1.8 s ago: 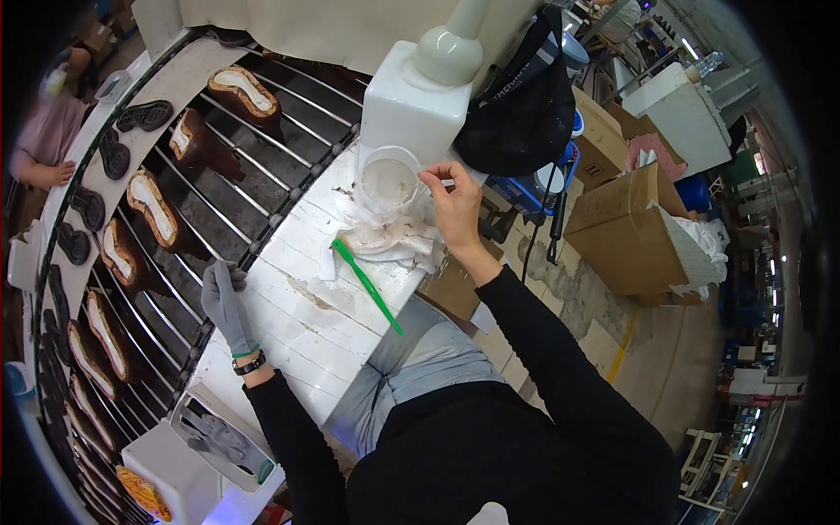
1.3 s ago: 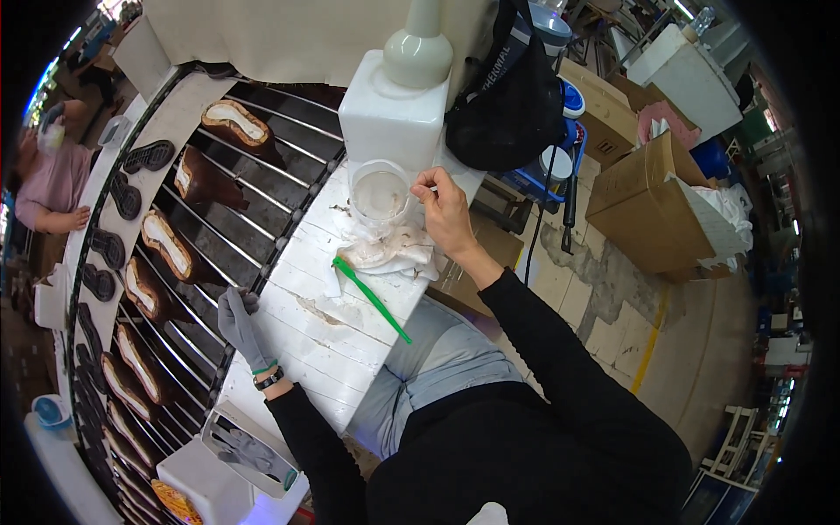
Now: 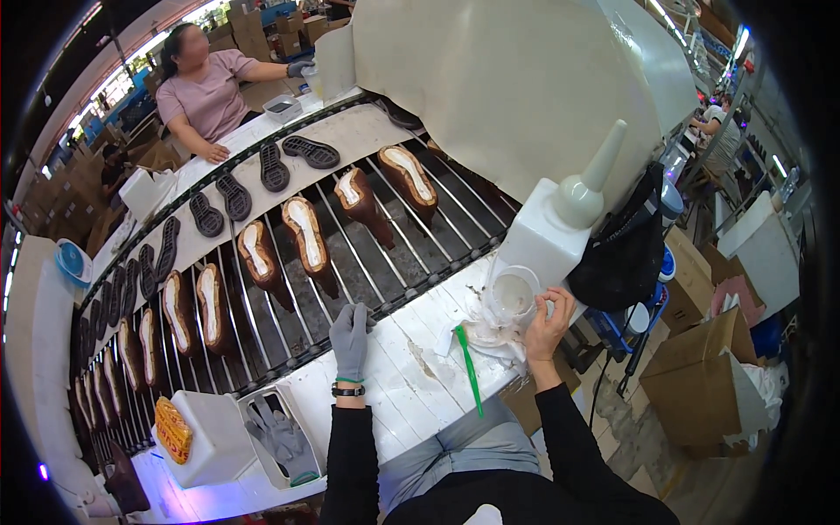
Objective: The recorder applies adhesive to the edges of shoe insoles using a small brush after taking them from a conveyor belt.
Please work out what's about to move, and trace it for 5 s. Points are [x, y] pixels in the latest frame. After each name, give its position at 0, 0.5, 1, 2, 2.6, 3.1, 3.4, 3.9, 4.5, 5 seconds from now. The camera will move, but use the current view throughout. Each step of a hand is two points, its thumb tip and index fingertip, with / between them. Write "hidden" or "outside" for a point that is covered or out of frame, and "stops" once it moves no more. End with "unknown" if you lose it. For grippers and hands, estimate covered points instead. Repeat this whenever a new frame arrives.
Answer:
right hand: [539, 298]/[545, 298] [531, 296]/[535, 295] [528, 298]/[532, 297] [538, 303]/[543, 303] [536, 300]/[538, 302] [546, 285]/[545, 286] [542, 285]/[550, 288] [549, 289]/[540, 297] [550, 310]/[543, 322] [550, 287]/[543, 306]

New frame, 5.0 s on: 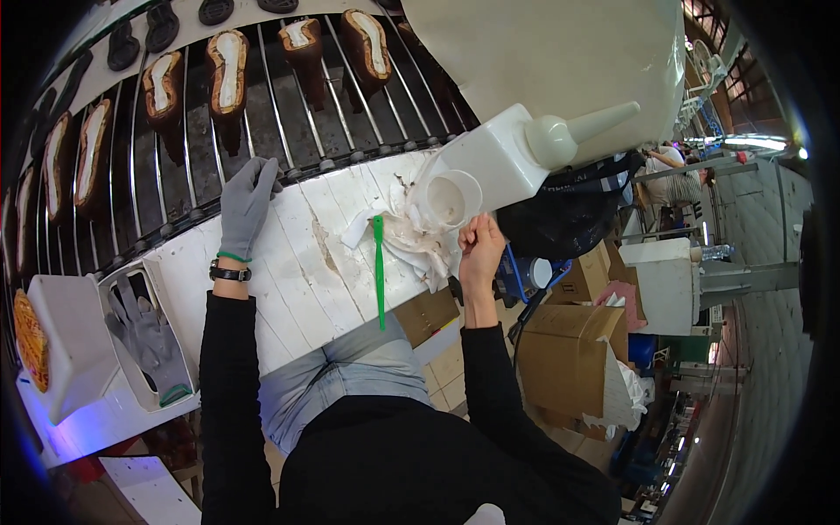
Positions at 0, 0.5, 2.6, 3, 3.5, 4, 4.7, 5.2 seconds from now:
left hand: [272, 162]/[276, 175] [273, 162]/[277, 174] [270, 164]/[274, 178] [262, 163]/[266, 178] [257, 162]/[262, 177] [247, 161]/[252, 174] stops
right hand: [487, 211]/[474, 227] [475, 216]/[469, 230] [466, 220]/[470, 221] [482, 236]/[487, 242] [478, 226]/[479, 225] [462, 224]/[465, 224] [469, 222]/[476, 213] [467, 215]/[472, 208]

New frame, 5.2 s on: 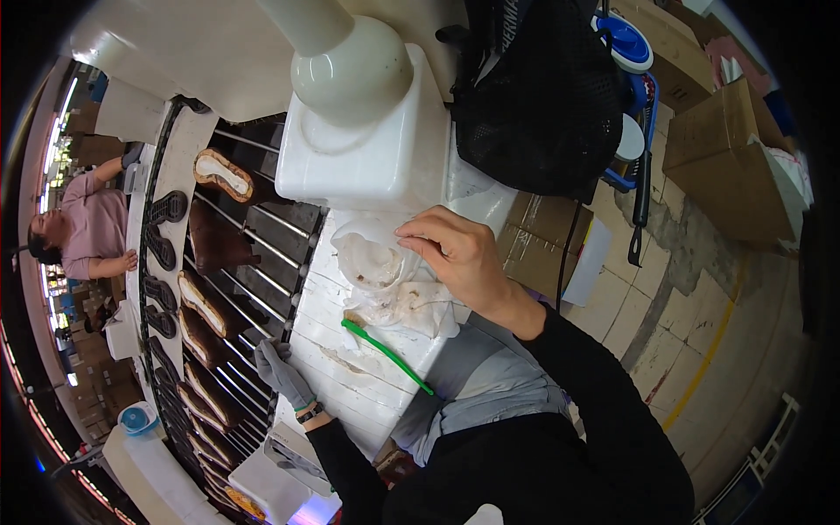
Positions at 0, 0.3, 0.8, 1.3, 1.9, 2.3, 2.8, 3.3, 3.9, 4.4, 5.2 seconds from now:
left hand: [262, 343]/[277, 342] [263, 343]/[276, 341] [263, 342]/[276, 342] [263, 341]/[276, 339] [263, 340]/[277, 338] [263, 343]/[278, 340] [262, 337]/[275, 332] [263, 334]/[276, 328] stops
right hand: [408, 242]/[404, 232] [408, 237]/[407, 230] [407, 247]/[415, 248] [408, 245]/[414, 246] [440, 223]/[444, 218] [433, 230]/[429, 227] [430, 214]/[427, 213] [425, 220]/[431, 222] [420, 202]/[427, 198] [418, 205]/[425, 199] [418, 199]/[421, 194]

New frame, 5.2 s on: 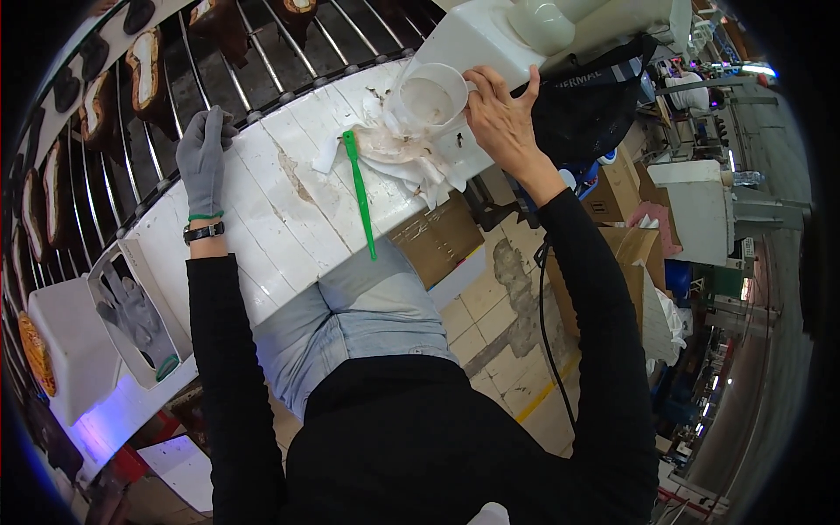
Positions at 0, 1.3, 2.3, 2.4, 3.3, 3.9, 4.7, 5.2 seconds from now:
left hand: [215, 110]/[228, 117] [218, 114]/[231, 120] [213, 119]/[226, 131] [213, 120]/[226, 131] [445, 71]/[453, 58] [476, 75]/[459, 67] [447, 72]/[453, 79] [453, 85]/[451, 80]
right hand: [476, 103]/[478, 103] [468, 116]/[471, 116] [465, 112]/[470, 108] [462, 113]/[467, 107] [455, 102]/[456, 91] [466, 100]/[466, 88] [479, 113]/[481, 109] [489, 121]/[486, 111]

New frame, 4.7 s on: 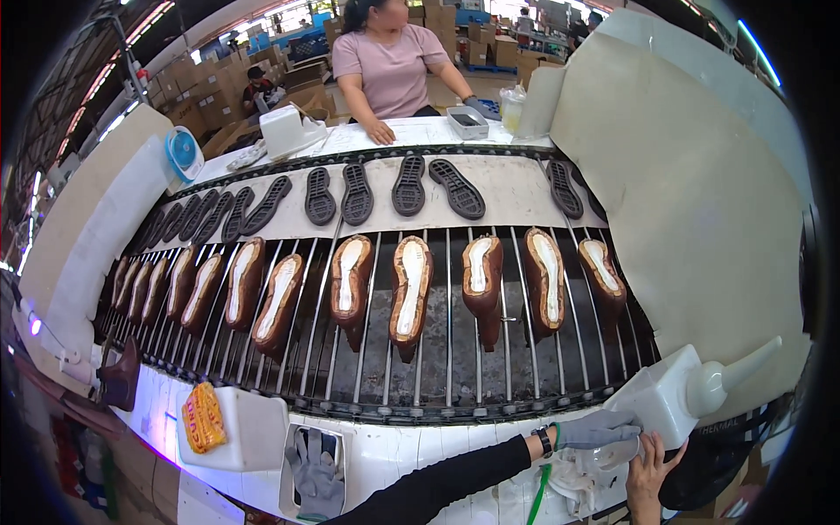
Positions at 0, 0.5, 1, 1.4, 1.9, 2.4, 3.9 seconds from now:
left hand: [631, 435]/[633, 431] [629, 448]/[631, 431] [610, 435]/[626, 426] [617, 413]/[624, 414] [452, 373]/[481, 373] [472, 386]/[488, 382] [447, 386]/[470, 386]
right hand: [636, 459]/[639, 456] [640, 462]/[642, 455] [642, 458]/[644, 452] [636, 473]/[642, 473] [648, 463]/[644, 463] [630, 448]/[633, 454] [634, 455]/[626, 465]

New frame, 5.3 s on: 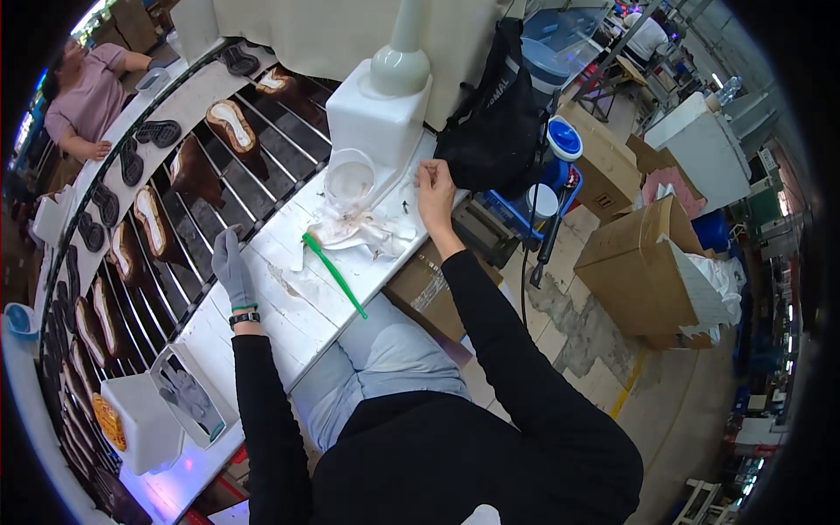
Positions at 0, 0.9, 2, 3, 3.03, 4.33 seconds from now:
left hand: [231, 232]/[239, 226] [229, 238]/[240, 237] [246, 236]/[252, 229] [256, 252]/[263, 244] [249, 254]/[258, 245] [221, 246]/[232, 236]
right hand: [425, 168]/[423, 168] [404, 178]/[405, 179] [396, 196]/[390, 197] [400, 148]/[394, 142] [397, 139]/[390, 131] [343, 203]/[348, 200]

